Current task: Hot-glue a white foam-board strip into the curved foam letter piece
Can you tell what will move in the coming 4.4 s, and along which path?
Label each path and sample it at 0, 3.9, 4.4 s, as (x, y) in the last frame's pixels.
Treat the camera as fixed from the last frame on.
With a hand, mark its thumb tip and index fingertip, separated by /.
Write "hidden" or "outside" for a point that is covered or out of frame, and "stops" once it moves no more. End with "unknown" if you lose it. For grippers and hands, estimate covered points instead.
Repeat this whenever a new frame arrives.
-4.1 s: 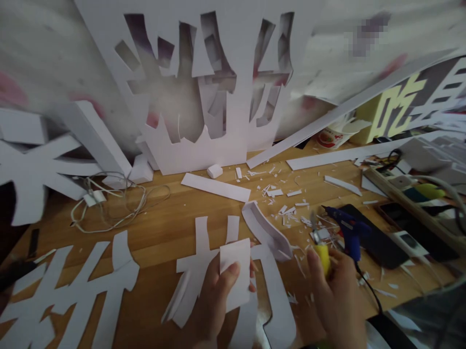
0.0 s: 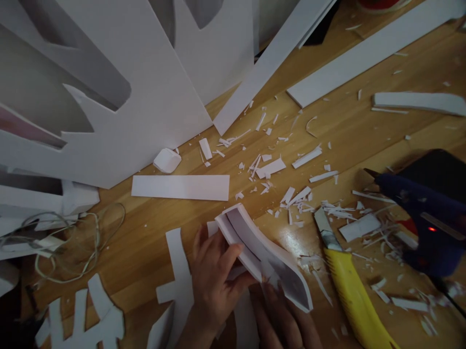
short white foam-board strip: (238, 246) (230, 253) (224, 259)
left hand: (254, 271)/(241, 247) (249, 264)/(227, 244) (217, 263)/(219, 248)
right hand: (270, 322)/(252, 295) (274, 306)/(254, 291) (268, 319)/(254, 301)

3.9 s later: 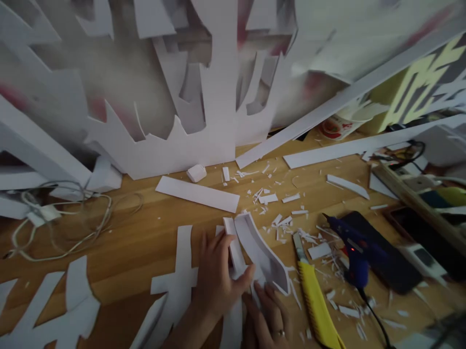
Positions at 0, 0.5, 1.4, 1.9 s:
short white foam-board strip: (236, 248) (231, 251) (224, 244) (235, 263)
left hand: (247, 261)/(237, 238) (227, 251)/(227, 243) (226, 249)/(221, 250) (250, 267)/(237, 251)
right hand: (256, 312)/(243, 293) (252, 319)/(244, 297) (251, 321)/(243, 303) (250, 322)/(243, 299)

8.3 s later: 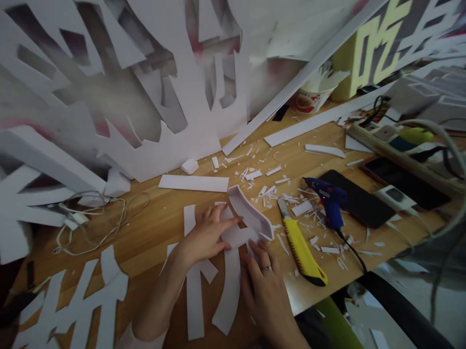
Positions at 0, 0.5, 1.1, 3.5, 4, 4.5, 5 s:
short white foam-board strip: (232, 228) (220, 223) (238, 218) (239, 209) (241, 214) (240, 210) (243, 208)
left hand: (228, 245)/(242, 219) (209, 217)/(214, 220) (233, 215)/(240, 217) (245, 216)/(248, 218) (248, 226)/(243, 207) (250, 226)/(226, 185) (250, 224)/(241, 196)

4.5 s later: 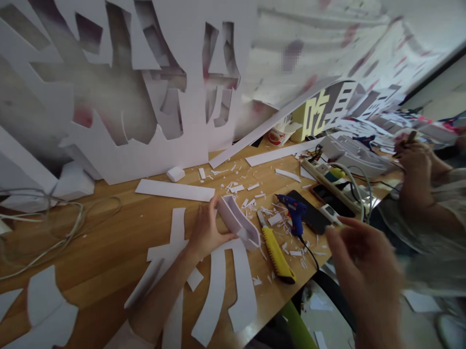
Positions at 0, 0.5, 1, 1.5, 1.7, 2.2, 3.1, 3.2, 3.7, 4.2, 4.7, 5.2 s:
short white foam-board strip: (228, 219) (230, 218) (229, 220) (229, 221) (228, 221) (228, 219) (221, 265) (224, 271) (218, 264) (228, 266) stops
blue hot glue gun: (293, 209) (295, 208) (294, 209) (315, 230) (323, 256) (318, 269) (291, 293) (288, 303) (285, 305) (289, 323) (289, 325) (292, 320)
left hand: (235, 235)/(217, 195) (235, 233)/(229, 206) (233, 235)/(229, 210) (234, 234)/(227, 208) (232, 234)/(223, 205) (235, 233)/(220, 196) (219, 265)/(210, 288) (220, 273)/(211, 300) (215, 270)/(208, 293) (218, 277)/(211, 307) (220, 279)/(219, 303) (220, 281)/(215, 309)
right hand: (321, 230)/(333, 221) (285, 218)/(300, 208) (286, 212)/(289, 215) (298, 229)/(298, 229) (306, 252)/(303, 260) (304, 266)/(300, 264) (274, 295)/(270, 299) (261, 302)/(267, 306) (256, 311)/(259, 302) (257, 328)/(271, 327) (256, 329)/(273, 326) (253, 324)/(275, 322)

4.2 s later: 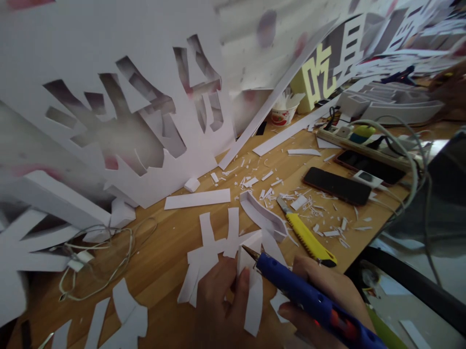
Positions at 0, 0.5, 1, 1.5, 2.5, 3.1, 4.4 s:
short white foam-board strip: (248, 257) (249, 257) (249, 257) (248, 260) (241, 264) (237, 264) (235, 264)
blue hot glue gun: (315, 302) (316, 305) (321, 301) (323, 297) (319, 288) (319, 287) (315, 290)
left hand: (241, 268)/(239, 296) (243, 270)/(247, 291) (243, 272)/(244, 297) (243, 278)/(243, 285) (234, 279)/(237, 299) (232, 276)/(232, 296) (230, 273)/(233, 289)
right hand: (275, 308)/(300, 308) (275, 309)/(301, 308) (277, 306)/(303, 304) (279, 296)/(303, 296) (282, 284)/(299, 288) (280, 287)/(295, 289) (277, 287)/(292, 291)

